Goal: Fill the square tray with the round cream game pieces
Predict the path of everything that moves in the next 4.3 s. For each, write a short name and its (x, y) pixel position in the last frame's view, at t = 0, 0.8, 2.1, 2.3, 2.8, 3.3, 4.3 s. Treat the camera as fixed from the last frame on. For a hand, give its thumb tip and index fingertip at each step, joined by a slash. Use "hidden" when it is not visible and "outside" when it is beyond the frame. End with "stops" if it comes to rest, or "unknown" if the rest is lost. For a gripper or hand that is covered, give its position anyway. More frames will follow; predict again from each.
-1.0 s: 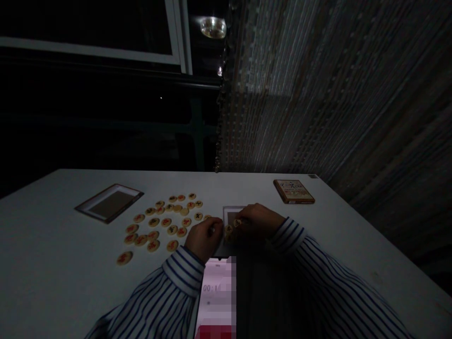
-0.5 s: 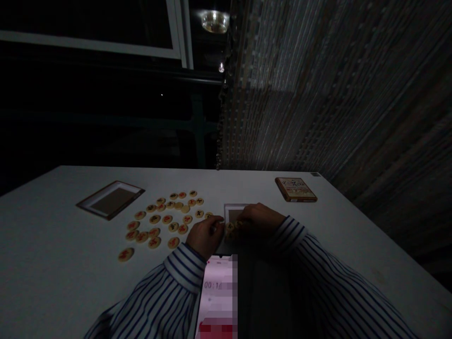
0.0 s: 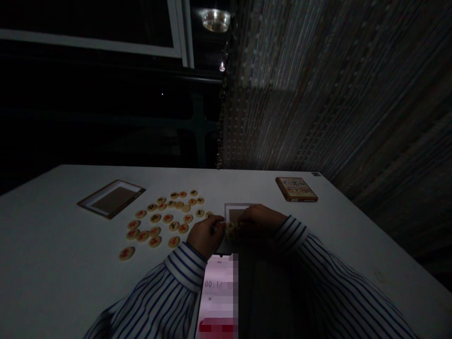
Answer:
left hand: (223, 223)/(225, 220) (223, 224)/(225, 220) (215, 216)/(218, 213) (208, 213)/(211, 209) (169, 207)/(171, 204) (171, 225)/(174, 217) (173, 230)/(176, 219)
right hand: (245, 227)/(244, 229) (246, 224)/(244, 226) (240, 219)/(236, 217) (237, 215)/(233, 212) (205, 207)/(203, 204) (185, 214)/(184, 211) (186, 219)/(183, 216)

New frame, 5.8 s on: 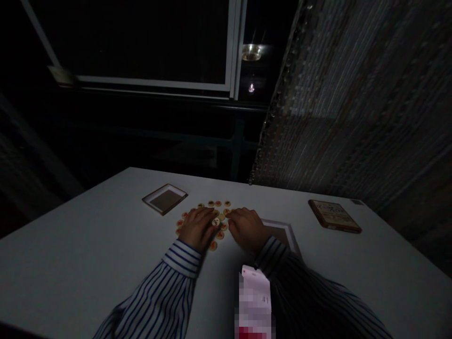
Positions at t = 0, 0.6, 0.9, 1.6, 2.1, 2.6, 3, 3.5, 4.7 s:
round cream game piece: (215, 221) (228, 224) (238, 227) (255, 231) (267, 228) (265, 233) (269, 236) (271, 239) (272, 239)
left hand: (216, 226)/(219, 214) (225, 229)/(228, 218) (234, 231)/(237, 221) (251, 235)/(253, 225) (263, 232)/(265, 223) (262, 238)/(264, 229) (264, 241)/(266, 231) (267, 244)/(268, 234) (267, 240)/(269, 237)
right hand: (230, 222)/(226, 218) (249, 222)/(242, 217) (260, 225)/(252, 219) (282, 234)/(274, 226) (281, 237)/(273, 232) (279, 238)/(273, 233) (277, 240)/(271, 235) (276, 242)/(271, 236) (276, 242)/(268, 238)

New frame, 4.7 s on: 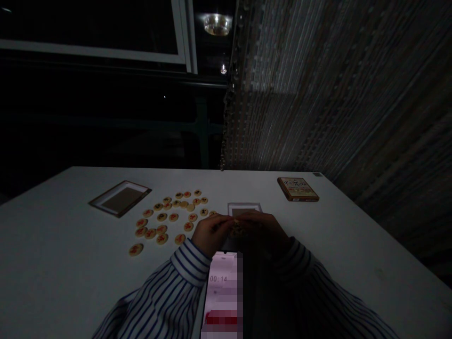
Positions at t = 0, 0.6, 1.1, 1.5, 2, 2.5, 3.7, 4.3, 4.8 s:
round cream game piece: (235, 221) (235, 222) (234, 220) (235, 220) (237, 220) (236, 222) (238, 219) (247, 215) (251, 216)
left hand: (233, 223)/(236, 220) (233, 223)/(235, 223) (230, 219)/(231, 219) (232, 221)/(232, 220) (233, 222)/(234, 220) (233, 222)/(235, 221) (232, 220)/(233, 219) (226, 224)/(227, 220) (226, 227)/(228, 220)
right hand: (241, 224)/(234, 221) (242, 223)/(237, 218) (242, 222)/(237, 216) (241, 223)/(238, 215) (242, 222)/(239, 217) (242, 223)/(237, 219) (241, 228)/(237, 216) (250, 221)/(246, 210) (254, 220)/(250, 213)

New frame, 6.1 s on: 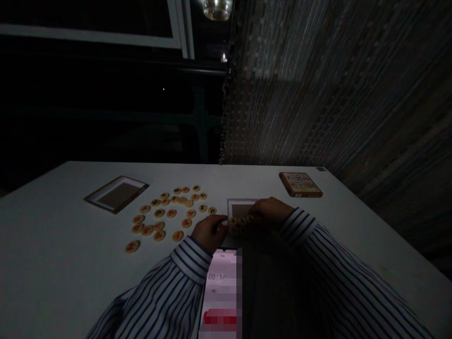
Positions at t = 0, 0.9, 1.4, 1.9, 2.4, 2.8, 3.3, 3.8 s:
left hand: (225, 226)/(228, 218) (225, 226)/(228, 219) (225, 226)/(228, 219) (225, 226)/(228, 219) (226, 226)/(228, 219) (224, 222)/(225, 215) (219, 218)/(222, 213) (220, 218)/(223, 214)
right hand: (256, 219)/(252, 219) (256, 220)/(253, 222) (256, 220)/(252, 220) (257, 221)/(252, 222) (257, 220)/(252, 220) (257, 209)/(254, 209) stops

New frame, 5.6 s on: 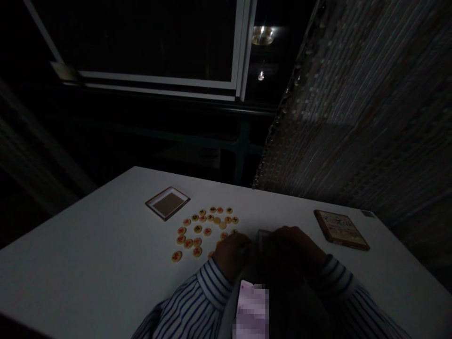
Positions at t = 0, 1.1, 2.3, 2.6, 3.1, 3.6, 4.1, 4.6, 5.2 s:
round cream game piece: (210, 218) hidden (213, 212) (219, 213) (233, 219) (245, 228) (254, 233) (260, 238) (264, 241)
left hand: (248, 247)/(254, 243) (211, 222)/(211, 215) (214, 215)/(215, 208) (220, 217)/(221, 209) (233, 225)/(235, 215) (246, 233)/(247, 223) (255, 239)/(255, 228) (262, 243)/(264, 234) (264, 247)/(264, 236)

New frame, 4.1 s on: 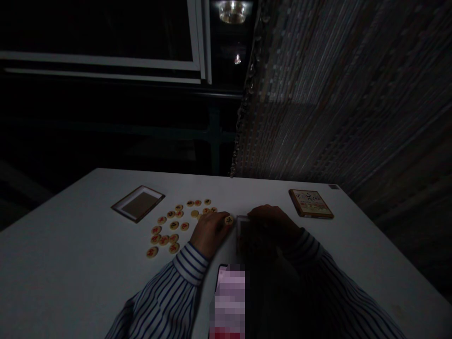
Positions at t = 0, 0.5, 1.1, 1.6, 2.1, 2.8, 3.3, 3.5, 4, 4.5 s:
round cream game piece: (229, 220) (235, 224) (239, 226) (241, 230) (243, 229) (243, 230) (241, 231) (242, 231) (244, 231) hidden
left hand: (230, 225)/(230, 215) (237, 228)/(239, 219) (239, 232)/(239, 222) (242, 235)/(241, 224) (244, 236)/(243, 225) (239, 230)/(241, 227) (238, 230)/(240, 228) (239, 230)/(240, 227) (239, 232)/(241, 228) (238, 237)/(237, 230)
right hand: (255, 222)/(249, 217) (258, 226)/(252, 221) (251, 237)/(249, 232) (250, 232)/(245, 230) (248, 232)/(245, 230) (248, 231)/(246, 231) (245, 236)/(240, 228) (244, 237)/(239, 229) (247, 237)/(242, 229) (259, 230)/(259, 226)

